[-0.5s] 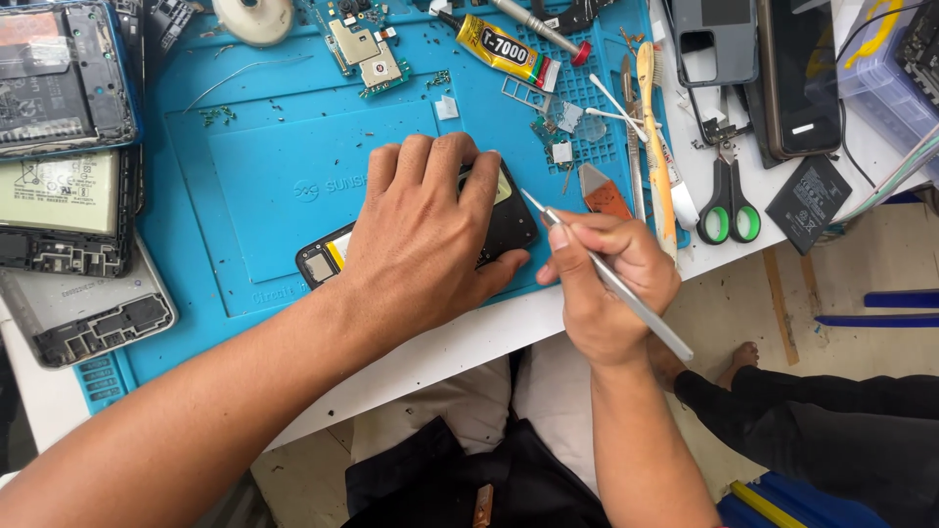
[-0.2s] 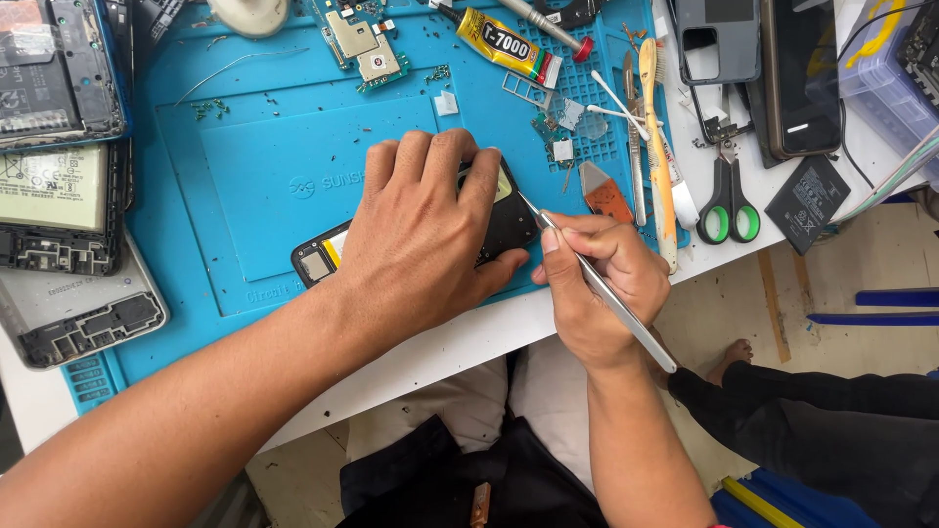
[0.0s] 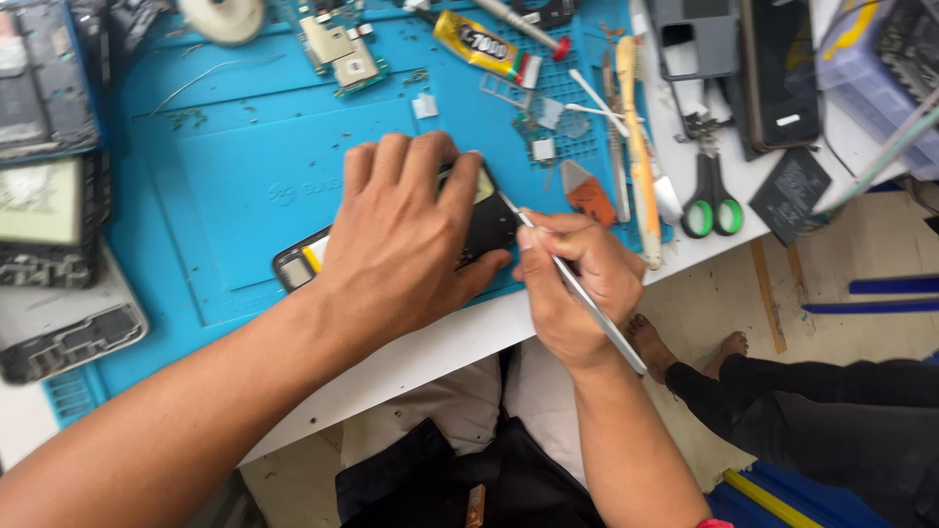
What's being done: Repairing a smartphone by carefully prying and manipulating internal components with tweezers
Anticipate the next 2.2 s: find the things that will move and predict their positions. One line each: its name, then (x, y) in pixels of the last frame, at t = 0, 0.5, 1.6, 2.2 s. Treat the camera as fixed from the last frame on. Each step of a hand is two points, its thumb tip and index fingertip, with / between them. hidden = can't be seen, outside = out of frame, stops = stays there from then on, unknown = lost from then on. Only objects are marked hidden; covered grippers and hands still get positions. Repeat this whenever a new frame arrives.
thin silver metal prying tool: (577, 289) (573, 275) (566, 272) (578, 269)
right hand: (529, 233)/(547, 255) (530, 231)/(545, 229) (517, 218)/(526, 231) (524, 223)/(536, 220)

